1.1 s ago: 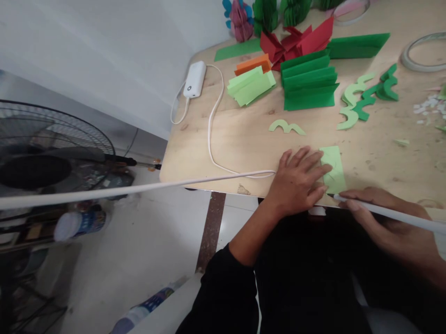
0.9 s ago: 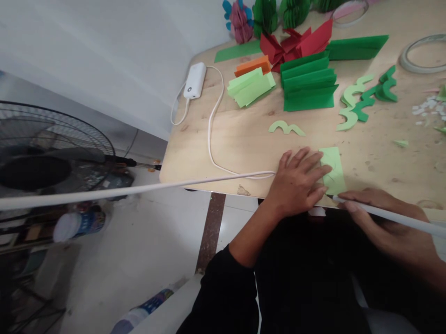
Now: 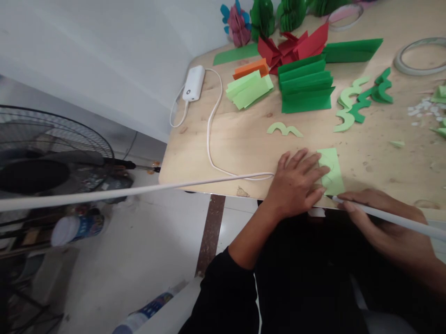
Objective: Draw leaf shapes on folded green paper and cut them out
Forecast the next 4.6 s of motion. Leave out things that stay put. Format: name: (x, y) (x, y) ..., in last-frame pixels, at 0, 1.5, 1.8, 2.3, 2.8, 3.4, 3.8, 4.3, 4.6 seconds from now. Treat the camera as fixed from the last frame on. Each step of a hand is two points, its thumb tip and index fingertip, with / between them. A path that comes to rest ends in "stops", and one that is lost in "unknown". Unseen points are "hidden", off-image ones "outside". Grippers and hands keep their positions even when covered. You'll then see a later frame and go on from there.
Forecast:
white pen: (392, 218) (400, 209) (402, 208) (405, 207) (408, 207) (412, 210) (413, 213) (412, 212) (409, 211)
right hand: (345, 203)/(339, 200) (356, 196)/(351, 195) (359, 196)/(354, 195) (361, 193)/(356, 193) (362, 192)/(356, 192) (361, 191)/(356, 190) (362, 192)/(355, 191) (359, 190)/(353, 186) (358, 190)/(353, 187)

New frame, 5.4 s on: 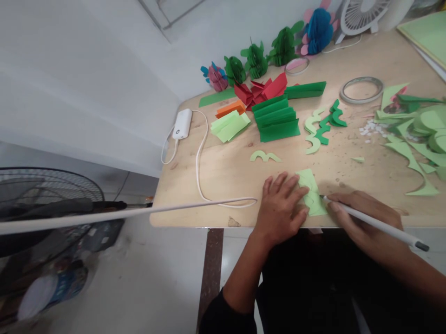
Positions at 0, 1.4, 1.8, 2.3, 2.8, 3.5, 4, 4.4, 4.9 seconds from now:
white pen: (373, 222) (373, 206) (372, 207) (367, 203) (373, 206) (373, 208) (376, 207) (372, 209) (373, 210)
right hand: (333, 206)/(325, 201) (331, 199)/(326, 194) (329, 199)/(326, 195) (326, 196)/(323, 194) (332, 199)/(329, 193) (333, 200)/(329, 198) (336, 197)/(331, 194) (331, 201)/(327, 197) (332, 200)/(327, 197)

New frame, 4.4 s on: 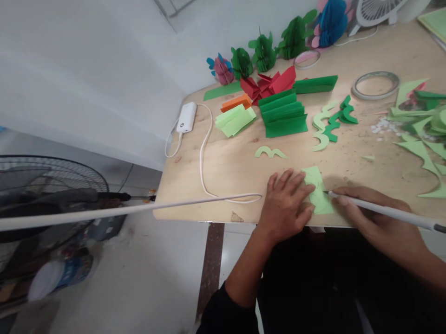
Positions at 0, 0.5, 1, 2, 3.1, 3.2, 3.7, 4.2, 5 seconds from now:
white pen: (383, 210) (383, 210) (389, 210) (364, 238) (365, 240) (364, 240) (366, 239) (365, 238) (362, 236)
left hand: (312, 208)/(314, 189) (312, 207)/(314, 189) (312, 208)/(314, 189) (314, 207)/(311, 185) (313, 208)/(310, 188) (313, 207)/(310, 187) (313, 213)/(309, 190) (310, 214)/(309, 189) (312, 219)/(309, 189)
right hand: (339, 199)/(334, 196) (340, 199)/(334, 196) (345, 200)/(339, 196) (334, 216)/(322, 204) (335, 216)/(323, 202) stops

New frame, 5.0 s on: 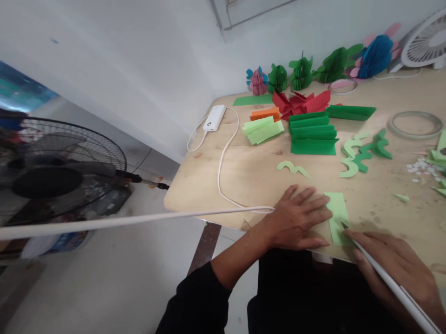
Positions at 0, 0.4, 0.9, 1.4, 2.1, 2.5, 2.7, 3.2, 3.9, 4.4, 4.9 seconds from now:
left hand: (329, 248)/(328, 215) (329, 249)/(327, 215) (330, 247)/(325, 213) (330, 245)/(325, 211) (329, 244)/(326, 213) (328, 242)/(325, 215) (327, 242)/(326, 214) (321, 207)/(328, 196) (321, 195)/(328, 196) stops

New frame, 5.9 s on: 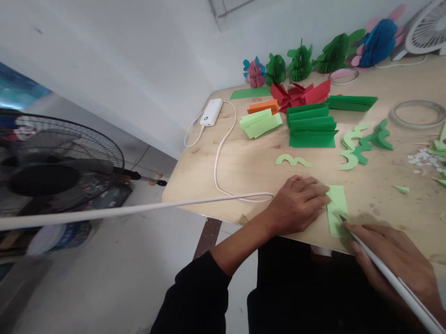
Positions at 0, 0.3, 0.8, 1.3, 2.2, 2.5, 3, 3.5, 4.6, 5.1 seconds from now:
left hand: (321, 209)/(327, 202) (326, 222)/(328, 208) (329, 223)/(325, 205) (330, 226)/(325, 204) (321, 238)/(331, 213) (319, 237)/(331, 212) (317, 234)/(330, 211) stops

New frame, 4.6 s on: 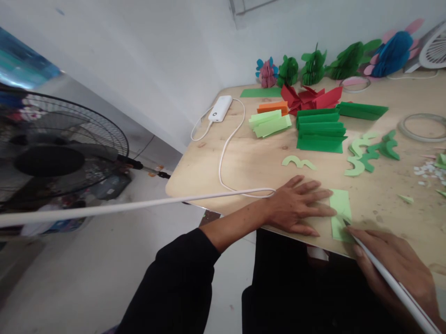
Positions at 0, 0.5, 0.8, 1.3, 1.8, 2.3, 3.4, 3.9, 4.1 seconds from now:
white pen: (391, 279) (390, 280) (390, 279) (389, 278) (389, 278) (388, 277) (381, 238) (376, 239) (376, 240)
right hand: (357, 247)/(351, 230) (357, 247)/(352, 228) (359, 248)/(353, 227) (357, 247)/(356, 226) (358, 248)/(356, 227) (359, 247)/(357, 228) (350, 216)/(343, 201) (356, 221)/(346, 205) (354, 222)/(345, 205)

